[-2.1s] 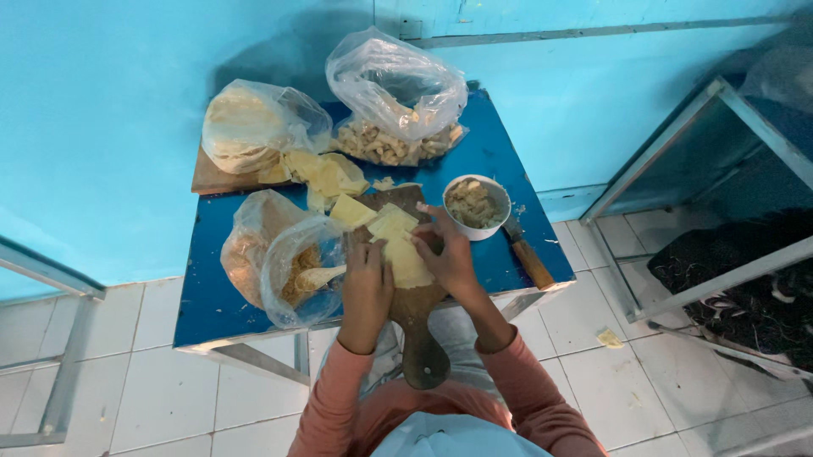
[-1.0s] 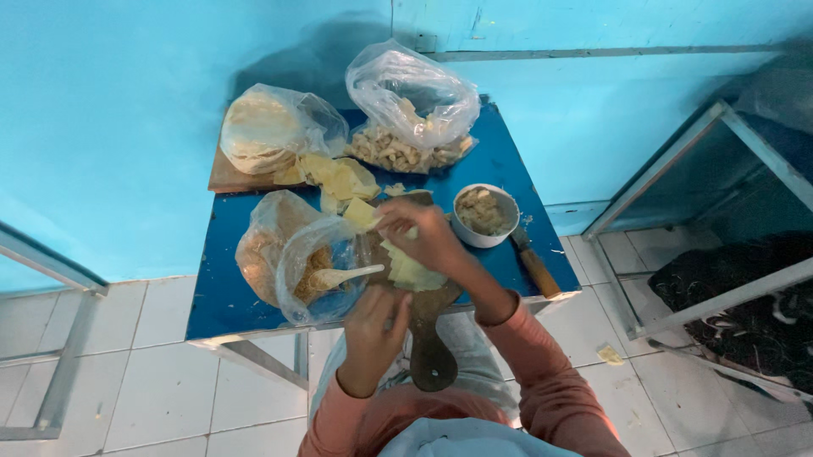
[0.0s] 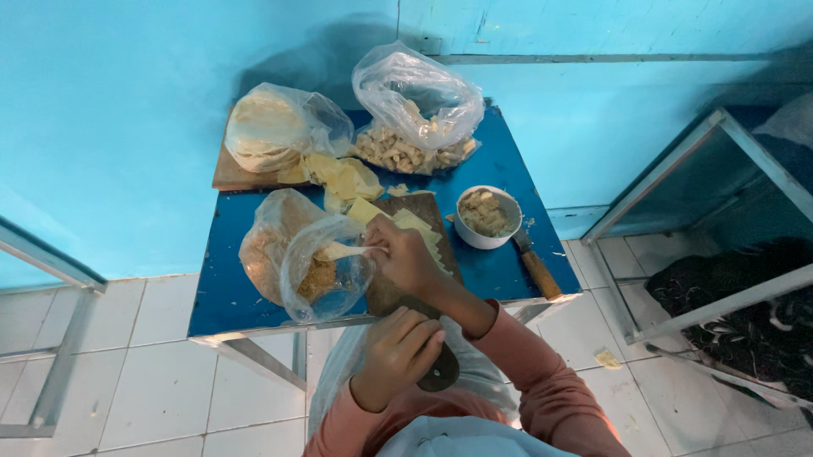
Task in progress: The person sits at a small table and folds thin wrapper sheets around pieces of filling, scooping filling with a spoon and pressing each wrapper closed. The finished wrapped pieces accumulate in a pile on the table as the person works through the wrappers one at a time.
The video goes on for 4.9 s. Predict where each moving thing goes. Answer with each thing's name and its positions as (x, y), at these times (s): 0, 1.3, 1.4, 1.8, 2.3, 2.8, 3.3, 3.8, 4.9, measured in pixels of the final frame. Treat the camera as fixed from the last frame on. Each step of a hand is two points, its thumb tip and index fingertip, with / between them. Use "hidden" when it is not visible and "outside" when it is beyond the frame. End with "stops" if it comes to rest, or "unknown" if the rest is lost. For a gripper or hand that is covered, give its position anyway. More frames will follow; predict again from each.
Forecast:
white plastic spoon: (347, 251) (449, 260) (451, 270) (439, 273) (433, 275) (351, 260) (334, 272) stops
left hand: (443, 332)/(437, 327) (408, 291)/(392, 282) (408, 289)/(395, 281) (409, 278)/(403, 280) (411, 278)/(409, 275) (413, 287)/(410, 265) (414, 287)/(417, 275) (418, 285)/(417, 276) (411, 285)/(414, 279)
right hand: (366, 251)/(372, 236) (479, 254)/(494, 246) (480, 266)/(493, 258) (467, 286)/(474, 281) (465, 297)/(468, 292) (388, 260)/(391, 229) (443, 280)/(453, 246) (427, 278)/(437, 251) (429, 281)/(427, 251)

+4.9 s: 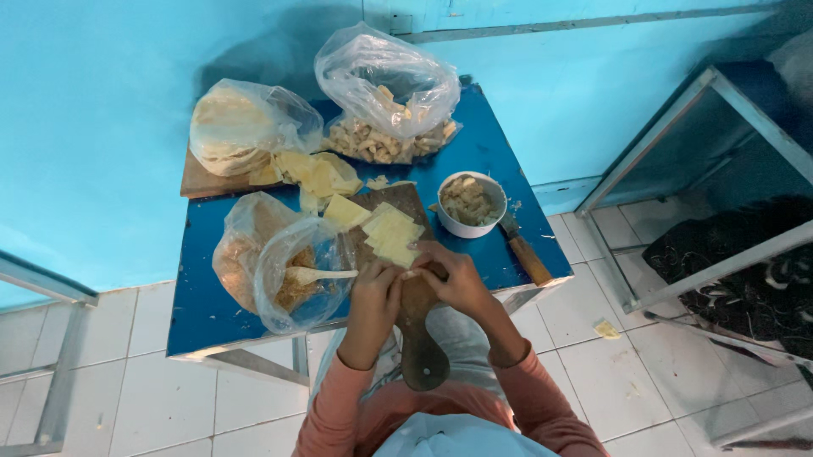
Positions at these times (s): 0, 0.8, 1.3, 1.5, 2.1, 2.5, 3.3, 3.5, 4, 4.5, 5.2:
white plastic spoon: (319, 274) (319, 274) (319, 274) (319, 274) (319, 274) (319, 274) (319, 274) (322, 275) (315, 274) (321, 259) (379, 243)
thin yellow wrapper: (403, 273) (403, 268) (399, 265) (399, 262) (386, 246) (398, 250) hidden hidden hidden hidden hidden
left hand: (400, 279)/(403, 272) (397, 273)/(397, 268) (391, 262)/(394, 258) (393, 265)/(392, 256) (382, 263)/(378, 235) (403, 260)/(389, 237) (371, 272)/(357, 255) (313, 284)/(301, 277) (252, 304)/(245, 303) (254, 305)/(247, 304) (348, 285)/(346, 275)
right hand: (419, 273)/(414, 243) (412, 264)/(397, 237) (409, 265)/(397, 235) (407, 260)/(394, 237) (397, 252)/(390, 225) (418, 245)/(423, 214) (405, 182)/(406, 142) (347, 277)/(338, 251) (341, 267)/(332, 251) (341, 249)/(342, 237) (419, 230)/(427, 215)

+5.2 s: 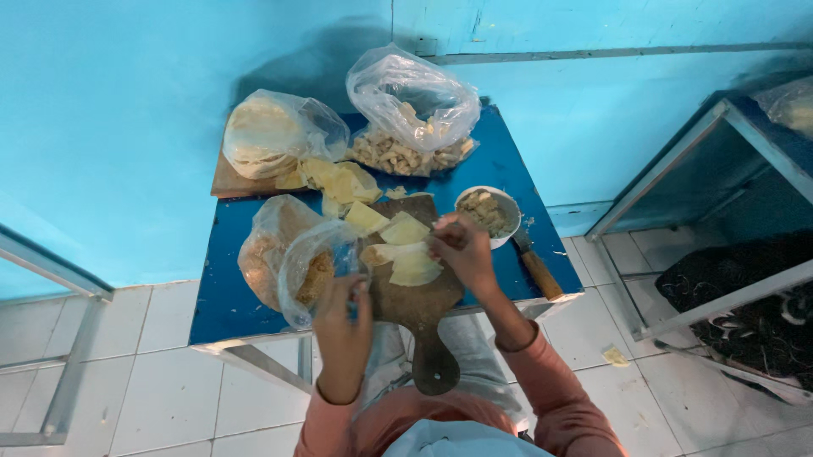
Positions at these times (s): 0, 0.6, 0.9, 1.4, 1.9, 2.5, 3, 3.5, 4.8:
white plastic spoon: (394, 251) (436, 262) (437, 263) (439, 262) (373, 252) (353, 270) stops
left hand: (363, 289)/(361, 279) (396, 275)/(391, 267) (394, 268)/(389, 261) (397, 270)/(393, 264) (399, 285)/(405, 276) (406, 282)/(411, 270) (408, 280)/(411, 272) stops
right hand: (432, 242)/(441, 227) (469, 264)/(479, 255) (470, 266)/(479, 260) (473, 263)/(484, 254) (403, 244)/(408, 226) (433, 274)/(442, 247) (426, 274)/(433, 247) (424, 287)/(424, 249) (421, 283)/(418, 249)

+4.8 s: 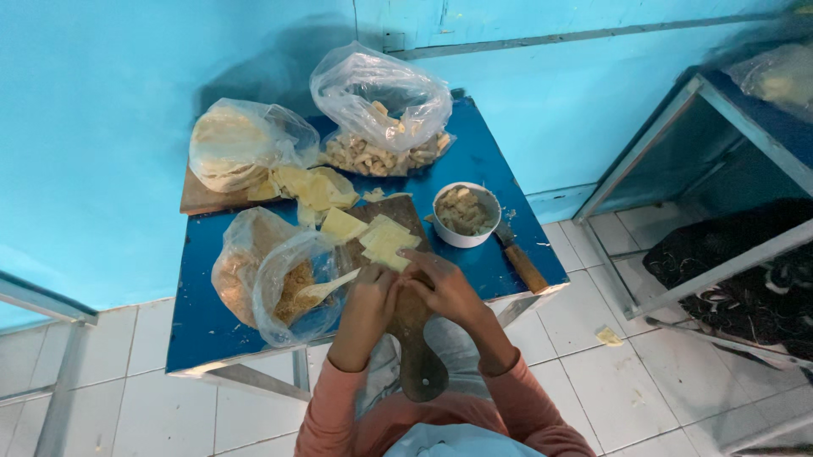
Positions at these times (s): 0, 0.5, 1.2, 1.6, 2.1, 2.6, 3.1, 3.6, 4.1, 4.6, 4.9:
white plastic spoon: (328, 287) (328, 287) (328, 287) (328, 287) (328, 287) (328, 287) (328, 287) (319, 295) (309, 273) (316, 279) (334, 268)
thin yellow wrapper: (400, 275) (396, 269) (398, 266) (388, 254) (397, 257) (403, 117) hidden hidden hidden hidden hidden
left hand: (398, 285)/(396, 279) (390, 273)/(391, 269) (388, 265)/(388, 260) (383, 269)/(382, 244) (402, 264)/(389, 242) (355, 274)/(348, 253) (327, 288)/(315, 273) (267, 307)/(257, 298) (271, 305)/(261, 297) (271, 309)/(261, 301) (292, 308)/(285, 300)
right hand: (408, 285)/(402, 250) (410, 272)/(396, 243) (406, 268)/(400, 242) (401, 260)/(396, 232) (413, 264)/(410, 233) (429, 145)/(437, 92) (401, 157)/(390, 122) (354, 283)/(343, 264) (336, 263)/(330, 249) (342, 261)/(337, 247) (368, 248)/(369, 231)

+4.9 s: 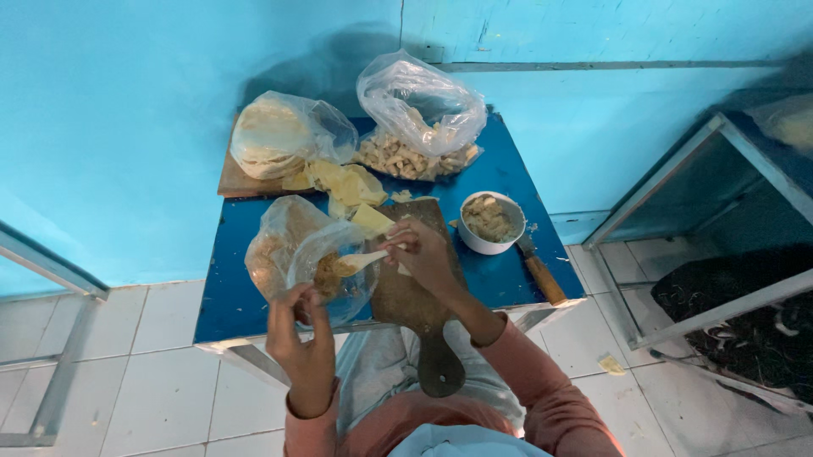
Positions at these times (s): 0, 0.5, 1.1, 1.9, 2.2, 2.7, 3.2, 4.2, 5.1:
white plastic spoon: (360, 260) (453, 254) (455, 262) (424, 287) (423, 287) (428, 274) (340, 275) stops
thin yellow wrapper: (426, 261) (426, 261) (428, 260) (417, 286) (415, 288) (414, 288) (410, 287) (406, 280) (405, 278)
left hand: (316, 296)/(310, 287) (406, 275)/(391, 258) (401, 264)/(402, 252) (378, 290)/(378, 276) (381, 294)/(377, 276) (387, 296)/(381, 281) (391, 302)/(395, 296) (401, 303)/(397, 289) (398, 304)/(401, 295)
right hand: (388, 247)/(391, 231) (482, 254)/(488, 242) (484, 265)/(490, 255) (451, 292)/(455, 287) (454, 296)/(456, 294) (458, 290)/(467, 274) (403, 266)/(399, 234) (410, 306)/(414, 287) (411, 303)/(409, 285)

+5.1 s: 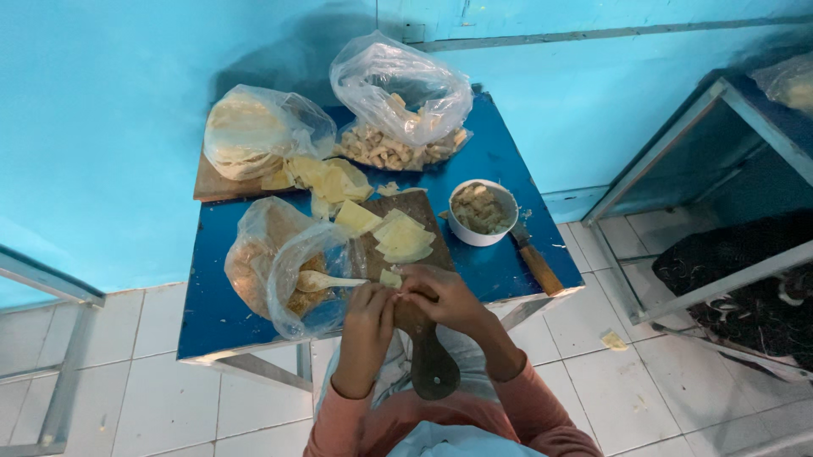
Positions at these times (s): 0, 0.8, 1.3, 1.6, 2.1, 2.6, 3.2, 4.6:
white plastic spoon: (330, 281) (330, 281) (330, 281) (330, 281) (330, 281) (330, 281) (330, 281) (367, 250)
thin yellow wrapper: (391, 281) (386, 278) (385, 273) (378, 265) (380, 267) (401, 277) hidden hidden
left hand: (392, 301)/(394, 292) (387, 295)/(389, 288) (382, 285)/(382, 278) (382, 288)/(379, 277) (371, 285)/(372, 264) (390, 286)/(370, 264) (447, 333)/(447, 313) (411, 297)/(408, 288)
right hand: (405, 298)/(402, 280) (399, 287)/(386, 254) (395, 287)/(388, 258) (402, 279)/(378, 258) (391, 270)/(371, 238) (409, 276)/(395, 232) (367, 262)/(354, 238) (404, 232)/(407, 214)

